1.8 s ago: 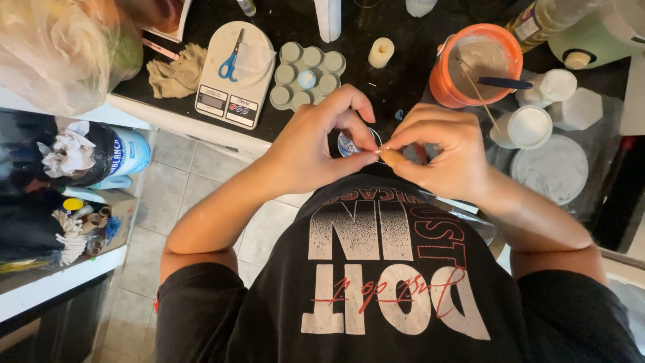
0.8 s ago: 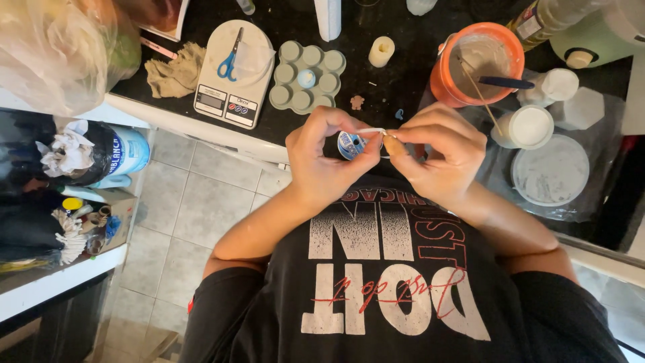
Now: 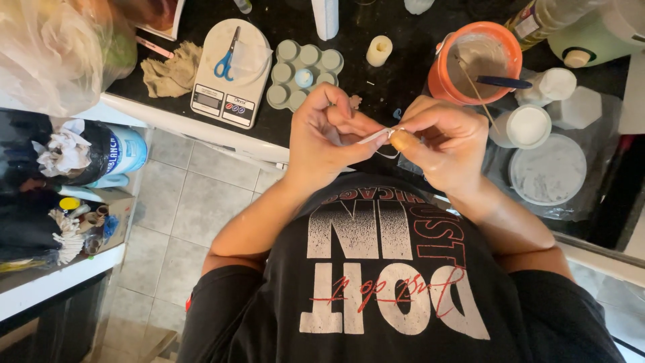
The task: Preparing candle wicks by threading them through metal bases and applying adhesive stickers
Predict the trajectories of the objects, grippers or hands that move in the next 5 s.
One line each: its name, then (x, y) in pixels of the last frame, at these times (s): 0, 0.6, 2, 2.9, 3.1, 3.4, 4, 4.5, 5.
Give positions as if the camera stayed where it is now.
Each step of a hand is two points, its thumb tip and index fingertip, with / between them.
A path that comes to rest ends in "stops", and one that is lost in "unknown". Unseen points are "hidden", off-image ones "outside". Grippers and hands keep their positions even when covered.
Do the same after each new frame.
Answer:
white wick string: (383, 135) (385, 137) (391, 125) (408, 110) (405, 115) (406, 118) (400, 122) (400, 123) (397, 126)
left hand: (387, 140)/(353, 115) (386, 137)/(355, 122) (378, 131)/(371, 112) (379, 137)/(370, 127) (388, 132)/(390, 121) (386, 138)/(387, 138) (386, 128)/(392, 129) (376, 128)/(392, 127) (381, 133)/(384, 126)
right hand: (389, 137)/(402, 134) (390, 137)/(406, 133) (386, 144)/(393, 117) (402, 115)/(411, 113) (394, 120)/(406, 116) (400, 120)/(409, 118) (389, 128)/(398, 126) (392, 130)/(399, 129) (392, 133)/(400, 130)

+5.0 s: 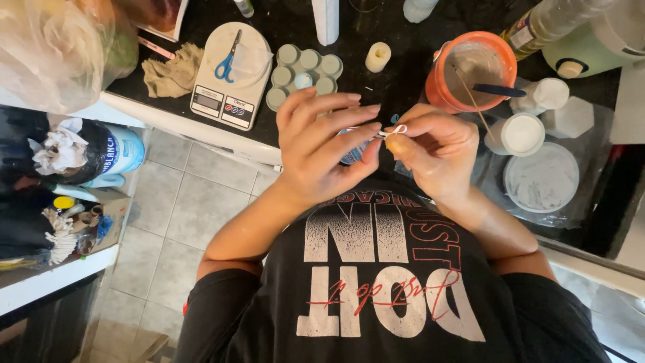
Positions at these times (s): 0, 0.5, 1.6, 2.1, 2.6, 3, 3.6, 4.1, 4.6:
white wick string: (394, 131) (391, 135) (391, 126) (390, 129) (389, 126) (386, 130) (386, 124) (373, 118) (374, 121)
left hand: (378, 137)/(381, 130) (379, 135)/(386, 126) (378, 139)/(368, 112) (376, 133)/(382, 125) (379, 128)/(383, 126) (372, 128)/(377, 132) (381, 139)/(361, 104) (377, 131)/(371, 103) (377, 127)/(371, 96)
right hand: (389, 138)/(398, 135) (386, 142)/(394, 137) (387, 131)/(393, 129) (383, 135)/(391, 132) (390, 128)/(391, 121) (405, 119)/(398, 124) (382, 131)/(389, 118) (379, 117)/(380, 106) (382, 112)/(383, 116)

